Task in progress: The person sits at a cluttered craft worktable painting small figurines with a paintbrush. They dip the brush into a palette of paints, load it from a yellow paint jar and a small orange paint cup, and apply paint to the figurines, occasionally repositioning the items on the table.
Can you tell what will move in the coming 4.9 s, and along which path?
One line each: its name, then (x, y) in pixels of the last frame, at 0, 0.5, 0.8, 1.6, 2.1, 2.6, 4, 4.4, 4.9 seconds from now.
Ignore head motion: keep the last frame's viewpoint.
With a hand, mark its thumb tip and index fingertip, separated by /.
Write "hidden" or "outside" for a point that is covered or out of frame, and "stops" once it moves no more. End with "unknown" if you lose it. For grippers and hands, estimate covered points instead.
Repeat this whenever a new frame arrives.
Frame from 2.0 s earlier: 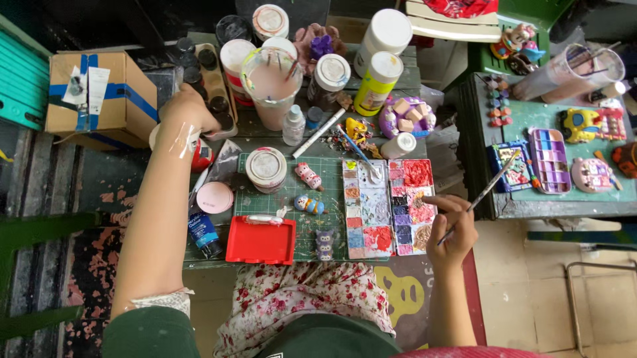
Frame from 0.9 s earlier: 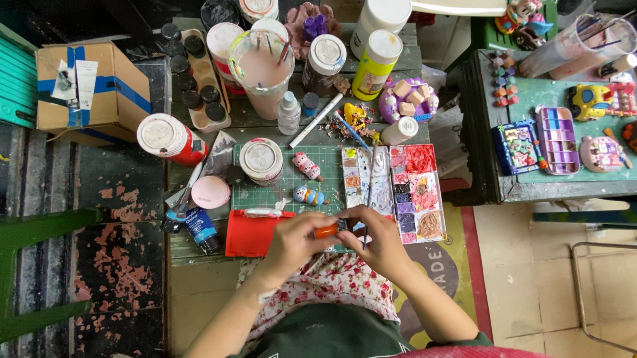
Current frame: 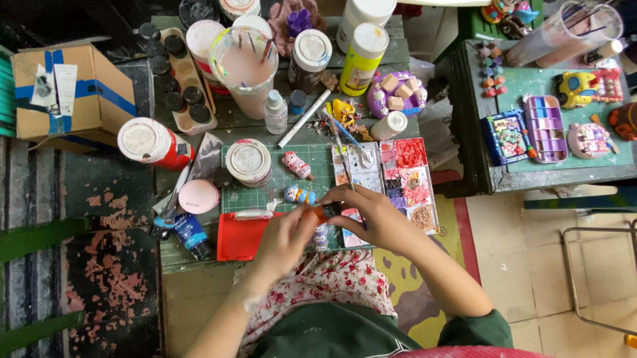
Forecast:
thin paintbrush with blue handle: (347, 173) (344, 183) (364, 152) (358, 92) (320, 105) (337, 90) (267, 169) (283, 177) (288, 181)
small orange paint jar: (316, 215) (322, 229) (329, 193) (319, 155) (298, 176) (256, 191) (291, 195) (301, 200) (305, 202)
small black jar cap: (332, 210) (339, 225) (343, 192) (340, 155) (303, 144) stops
small clear spray bottle: (276, 112) (276, 112) (276, 112) (276, 112) (276, 112) (276, 112) (330, 208) (335, 215) (334, 216)
left hand: (317, 216)/(318, 212) (328, 234)/(339, 224) (339, 203)/(330, 181) (322, 166)/(317, 143) (300, 184)/(288, 163) (267, 197)/(250, 176) (302, 198)/(291, 181) (311, 202)/(305, 186) (315, 206)/(309, 189)
right hand: (330, 224)/(325, 200) (351, 237)/(334, 221) (345, 206)/(339, 184) (340, 154)/(333, 129) (301, 148)/(304, 130) (316, 152)/(317, 147) (325, 215)/(305, 187) (334, 227)/(312, 198) (332, 224)/(314, 200)

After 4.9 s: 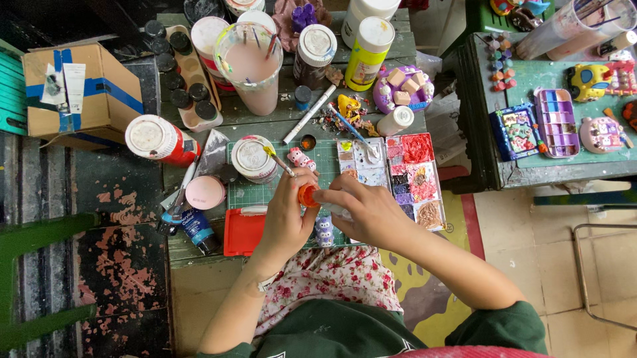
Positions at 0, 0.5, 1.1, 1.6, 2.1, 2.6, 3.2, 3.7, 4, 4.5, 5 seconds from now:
thin paintbrush with blue handle: (293, 174) (292, 169) (290, 167) (267, 167) (238, 176) (289, 181) (391, 246) (369, 242) (368, 245) (363, 245) (400, 231)
small orange paint jar: (309, 195) (309, 190) (308, 187) (286, 186) (263, 201) (302, 212) (313, 207) stops
small clear spray bottle: (337, 209) (337, 204) (336, 203) (337, 158) (283, 106) stops
left hand: (318, 199)/(313, 182) (318, 191)/(312, 175) (318, 188)/(311, 172) (301, 185)/(292, 175) (282, 200)/(272, 190) (323, 215)/(314, 199) (318, 212)/(320, 191) (322, 213)/(323, 195) (323, 213)/(323, 195) (326, 213)/(326, 196) (324, 210)/(319, 193)
right hand: (336, 217)/(318, 193) (337, 212)/(319, 188) (336, 208)/(316, 186) (323, 176)/(337, 133) (261, 111)/(271, 72) (321, 219)/(328, 213) (434, 273)/(415, 261) (374, 263)/(376, 248) (376, 267)/(376, 250) (370, 268)/(373, 250) (442, 246)/(427, 230)

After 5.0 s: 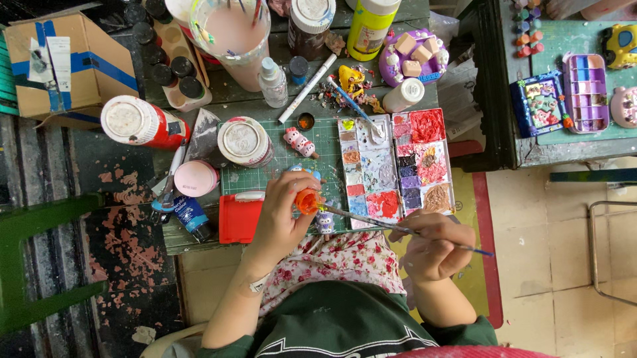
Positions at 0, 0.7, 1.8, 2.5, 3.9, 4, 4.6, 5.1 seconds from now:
thin paintbrush with blue handle: (403, 230) (371, 239) (392, 203) (397, 142) (385, 143) (385, 143) (387, 141) (390, 139)
small orange paint jar: (309, 202) (310, 202) (307, 198) (255, 176) (248, 166) stops
left hand: (320, 204)/(315, 186) (321, 201)/(319, 185) (318, 199)/(315, 181) (277, 171)/(263, 159) (273, 164)/(263, 152) stops
right hand: (451, 249)/(434, 229) (392, 254)/(383, 242) (439, 199)/(422, 197) (418, 145)/(411, 142) (401, 148)/(394, 146) (403, 147)/(395, 145) (405, 143)/(397, 141) (412, 141)/(402, 137)

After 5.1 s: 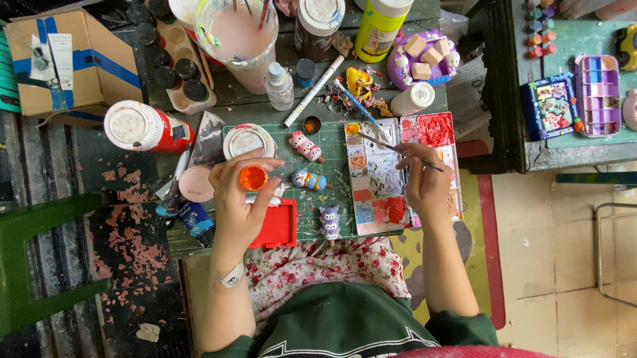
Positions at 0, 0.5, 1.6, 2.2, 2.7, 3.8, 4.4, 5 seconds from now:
thin paintbrush with blue handle: (397, 150) (399, 149) (396, 144) (407, 139) (405, 131) (406, 143) stops
right hand: (420, 153)/(410, 148) (419, 152)/(409, 148) (410, 147)/(400, 141) (434, 138)/(424, 138) (430, 123)/(421, 123) (431, 146)/(428, 144) (425, 142)/(422, 141) (427, 139)/(421, 137)

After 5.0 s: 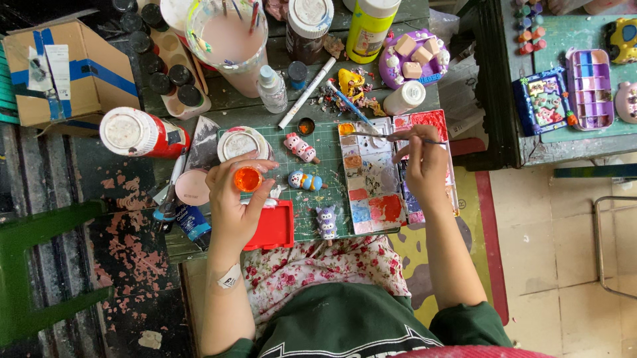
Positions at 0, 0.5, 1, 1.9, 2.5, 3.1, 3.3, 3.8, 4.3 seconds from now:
thin paintbrush with blue handle: (396, 138) (400, 135) (390, 136) (400, 134) (402, 127) (397, 131) (400, 131) (389, 146) (380, 136)
right hand: (416, 136)/(410, 133) (417, 134)/(412, 132) (408, 133)/(403, 131) (422, 133)/(415, 131) (423, 119)/(417, 121) (421, 120)/(414, 123) (420, 127)/(414, 127) (402, 147)/(397, 142) (393, 134)/(385, 133)

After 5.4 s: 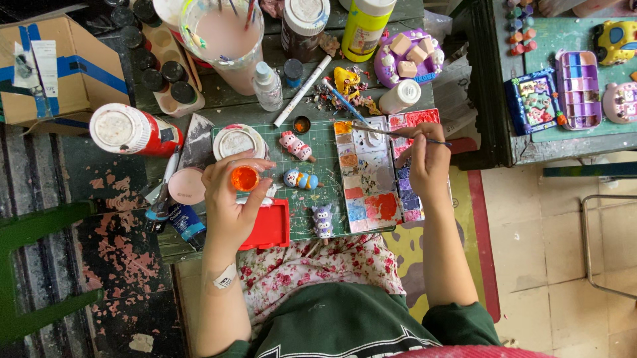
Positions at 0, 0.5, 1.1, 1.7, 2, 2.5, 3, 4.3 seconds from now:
thin paintbrush with blue handle: (398, 135) (397, 134) (399, 130) (398, 125) (400, 125) (392, 122) (401, 125) (399, 130)
right hand: (422, 134)/(416, 133) (415, 132)/(408, 130) (416, 127)/(410, 126) (422, 117)/(416, 119) (422, 115)/(415, 118) (413, 108)/(404, 113) (424, 117)/(418, 122) (417, 130)/(417, 130)

